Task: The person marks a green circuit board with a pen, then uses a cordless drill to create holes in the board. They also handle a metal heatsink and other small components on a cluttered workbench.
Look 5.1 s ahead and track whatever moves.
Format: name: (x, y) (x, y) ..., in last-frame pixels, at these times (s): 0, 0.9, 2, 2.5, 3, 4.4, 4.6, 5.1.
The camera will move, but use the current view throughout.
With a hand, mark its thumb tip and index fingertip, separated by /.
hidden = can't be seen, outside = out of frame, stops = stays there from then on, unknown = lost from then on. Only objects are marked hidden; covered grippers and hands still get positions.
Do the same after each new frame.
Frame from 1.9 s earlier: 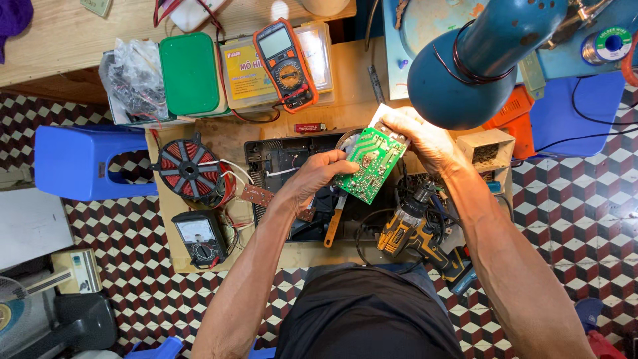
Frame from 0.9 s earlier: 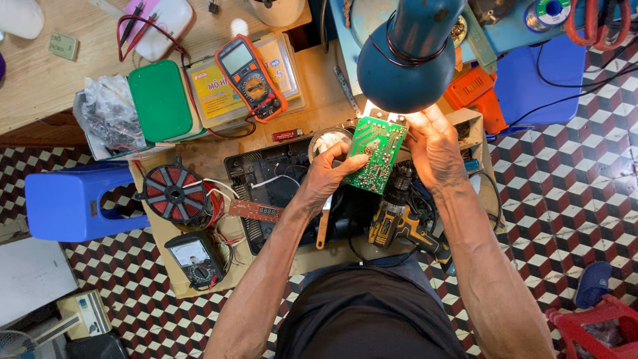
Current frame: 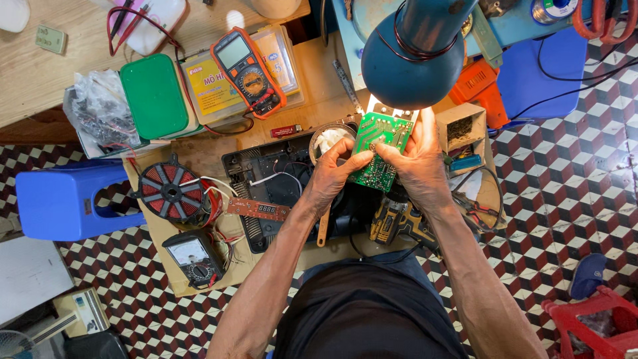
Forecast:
green circuit board with metal heatsink: (381, 148) (375, 150) (359, 154) (359, 154) (348, 147) (348, 164) (348, 166) (353, 167)
yellow and black cordless drill: (399, 221) (399, 221) (399, 221) (399, 221) (399, 221) (401, 230) (415, 236) (470, 235)
left hand: (368, 155)/(370, 154) (362, 157)/(360, 158) (347, 162)/(344, 166) (347, 163)/(344, 168) (337, 153)/(337, 160) (336, 169)/(332, 174) (338, 171)/(333, 174) (341, 170)/(336, 176)
right hand: (378, 147)/(405, 93) (369, 151)/(399, 98) (352, 155)/(376, 106) (352, 156)/(377, 108) (486, 166)/(477, 164) (407, 251)/(415, 211) (419, 262)/(436, 226) (441, 247)/(441, 250)

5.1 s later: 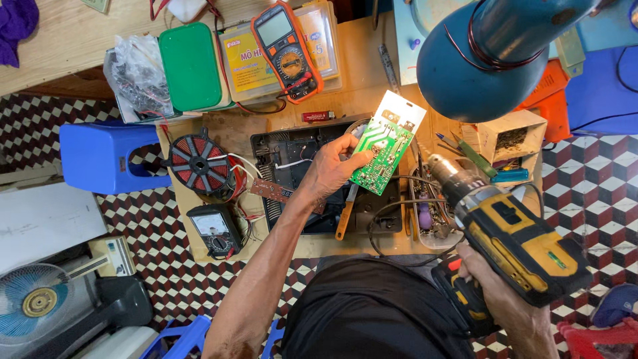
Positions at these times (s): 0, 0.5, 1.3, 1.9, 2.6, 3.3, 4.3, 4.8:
yellow and black cordless drill: (503, 244) (477, 231) (473, 224) stops
right hand: (466, 249)/(465, 253) (441, 236)/(444, 245) (439, 234)/(438, 234) (439, 234)/(439, 243) (439, 232)/(438, 240) (433, 231)/(434, 230) (436, 232)/(432, 219) (436, 231)/(432, 219)

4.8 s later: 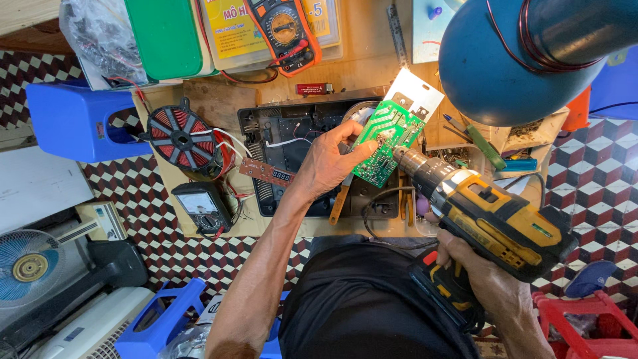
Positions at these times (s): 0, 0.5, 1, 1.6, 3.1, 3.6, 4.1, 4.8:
yellow and black cordless drill: (486, 224) (487, 226) (480, 225) (482, 223) (489, 229) (502, 252) (431, 216) (427, 212)
right hand: (444, 231)/(440, 217) (445, 232)/(440, 218) (440, 231)/(437, 229) (441, 230)/(441, 226) (446, 234)/(442, 225) (473, 266)/(518, 233) (447, 235)/(450, 198) (436, 234)/(461, 185)

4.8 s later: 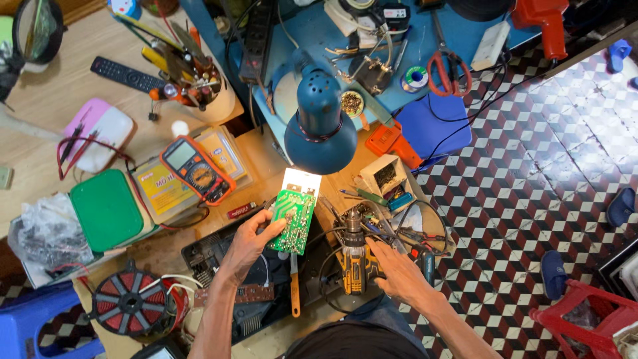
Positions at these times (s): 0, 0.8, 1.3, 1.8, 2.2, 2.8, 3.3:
green circuit board with metal heatsink: (293, 217) (285, 227) (286, 232) (286, 230) (283, 227) (286, 228) (303, 225)
left hand: (283, 223)/(283, 228) (274, 232)/(278, 237) (274, 237)/(272, 240) (278, 231)/(274, 219) (273, 229)/(261, 206) (259, 247)/(261, 244) (277, 235)/(276, 220)
right hand: (375, 282)/(369, 235) (372, 120)/(373, 130) (358, 183)/(360, 181) (312, 210)/(310, 211) (316, 202)/(315, 202) (309, 203)/(309, 202) (343, 206)/(340, 203)

